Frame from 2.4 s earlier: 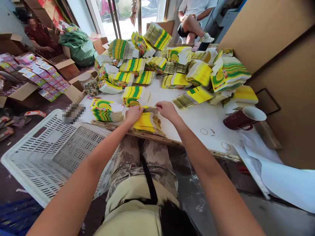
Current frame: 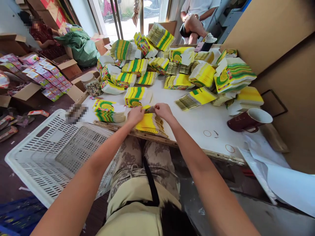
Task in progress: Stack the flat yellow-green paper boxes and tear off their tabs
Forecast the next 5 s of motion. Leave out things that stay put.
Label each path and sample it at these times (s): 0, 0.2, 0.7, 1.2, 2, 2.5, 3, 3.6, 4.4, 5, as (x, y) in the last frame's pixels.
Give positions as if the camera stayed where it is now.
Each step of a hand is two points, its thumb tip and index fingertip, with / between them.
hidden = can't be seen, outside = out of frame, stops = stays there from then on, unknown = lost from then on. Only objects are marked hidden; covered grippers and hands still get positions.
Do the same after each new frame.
right hand: (156, 109)/(154, 109) (158, 113)/(155, 114) (159, 109)/(157, 110) (159, 111)/(157, 112) (153, 107)/(154, 106) (146, 111)/(143, 109) unknown

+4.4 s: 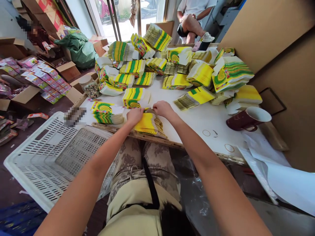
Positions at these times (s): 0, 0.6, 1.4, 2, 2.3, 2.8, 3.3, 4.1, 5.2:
left hand: (143, 108)/(141, 113) (143, 109)/(142, 112) (143, 110)/(144, 112) (144, 110)/(144, 113) (143, 109)/(143, 113) (143, 109)/(143, 113) (142, 109)/(141, 114) (128, 110)/(134, 108) (143, 132)/(134, 111)

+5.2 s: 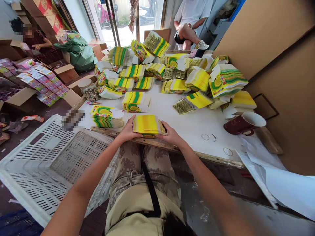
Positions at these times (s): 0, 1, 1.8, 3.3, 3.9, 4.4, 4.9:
stack of flat yellow-green paper boxes: (148, 125) (151, 126) (150, 114) (120, 96) (116, 100) stops
stack of flat yellow-green paper boxes: (136, 102) (136, 102) (157, 99) (161, 99) (161, 100) (159, 98) (156, 113)
left hand: (143, 136)/(135, 115) (148, 139)/(151, 120) (146, 124)/(153, 110) (118, 97)/(123, 100) (113, 100)/(119, 104) (113, 92)/(117, 90) (149, 117)/(153, 101)
right hand: (156, 136)/(158, 121) (147, 110)/(150, 97) (151, 102)/(160, 89) (154, 100)/(166, 89) (154, 100)/(166, 90) (152, 101)/(163, 90) (153, 119)/(154, 103)

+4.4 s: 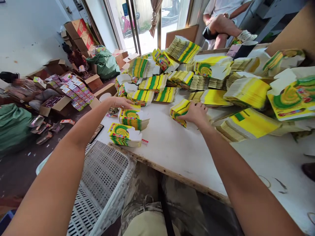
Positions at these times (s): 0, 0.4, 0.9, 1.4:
stack of flat yellow-green paper boxes: (185, 113) (181, 134) (185, 151) (192, 154)
left hand: (132, 109)/(136, 105) (174, 152)/(179, 127) (182, 167)/(183, 136) (187, 170)/(191, 138)
right hand: (176, 117)/(191, 103) (177, 142)/(178, 121) (185, 169)/(183, 137) (199, 168)/(206, 144)

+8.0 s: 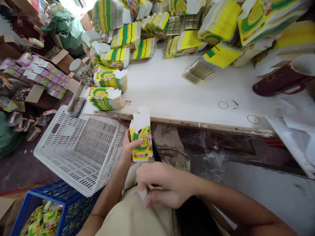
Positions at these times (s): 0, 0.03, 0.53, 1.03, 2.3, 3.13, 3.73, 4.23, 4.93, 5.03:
stack of flat yellow-green paper boxes: (141, 138) (142, 138) (159, 158) (153, 144) (155, 94) (150, 95) (155, 94) stops
small white paper tab: (143, 193) (146, 186) (210, 113) hidden hidden hidden hidden hidden hidden hidden
left hand: (142, 140)/(136, 126) (143, 141)/(136, 126) (149, 176)/(155, 142) (144, 161)/(148, 128) (154, 108)/(153, 80) unknown
right hand: (144, 215)/(151, 202) (148, 203)/(154, 193) (205, 116)/(204, 119) unknown

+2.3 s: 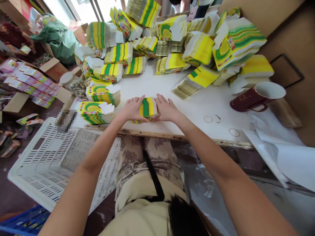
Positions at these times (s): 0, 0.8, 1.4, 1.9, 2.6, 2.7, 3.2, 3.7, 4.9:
right hand: (151, 121)/(153, 98) (152, 122)/(152, 100) (152, 121)/(151, 99) (165, 118)/(160, 113) (160, 116)/(159, 113) (159, 115)/(159, 112) (153, 118)/(150, 115) (155, 121)/(156, 119) (161, 116)/(160, 118)

